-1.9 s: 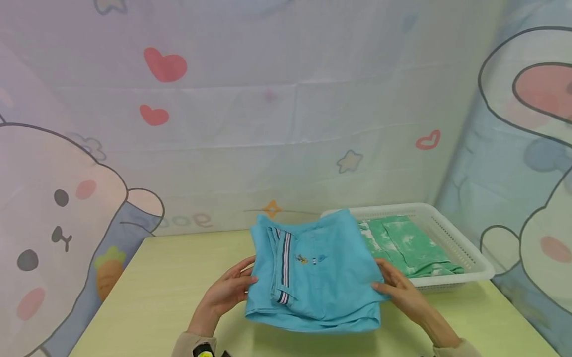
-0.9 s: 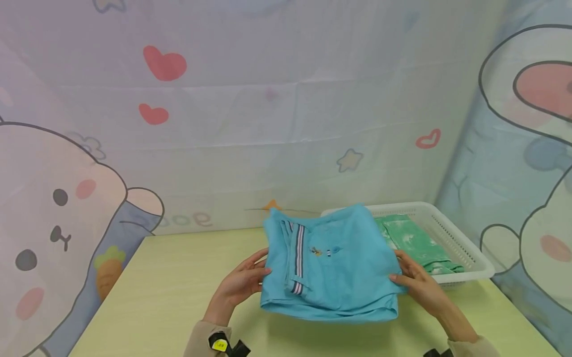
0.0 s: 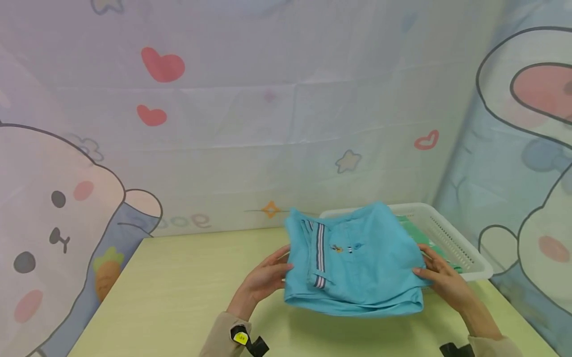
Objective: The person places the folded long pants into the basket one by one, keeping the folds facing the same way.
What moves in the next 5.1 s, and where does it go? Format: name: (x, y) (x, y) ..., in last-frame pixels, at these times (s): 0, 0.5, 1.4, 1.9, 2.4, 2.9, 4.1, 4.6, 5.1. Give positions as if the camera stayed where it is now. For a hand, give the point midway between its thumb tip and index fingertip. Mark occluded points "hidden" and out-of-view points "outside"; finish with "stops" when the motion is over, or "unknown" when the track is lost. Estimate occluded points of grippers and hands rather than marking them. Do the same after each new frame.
folded light blue pants: (355, 261) (362, 259) (375, 255) (382, 254) (388, 251) (395, 248) (405, 244) (406, 243) (407, 240)
left hand: (293, 250) (301, 249) (313, 246) (319, 243) (326, 243) (332, 242) (344, 236) stops
right hand: (403, 253) (410, 250) (422, 248) (428, 247) (433, 244) (439, 242) (447, 237) (447, 236) (447, 229)

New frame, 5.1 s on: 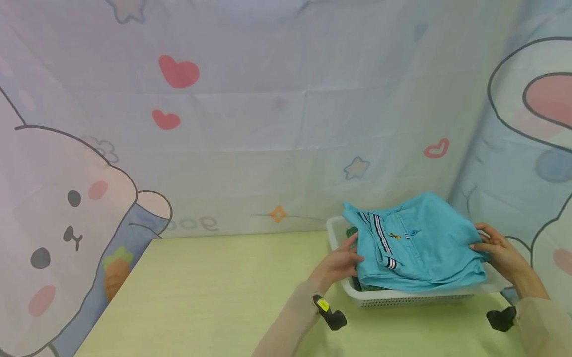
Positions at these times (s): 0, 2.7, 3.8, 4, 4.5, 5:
left hand: (356, 240) (355, 250) (369, 246) (374, 248) (379, 260) unknown

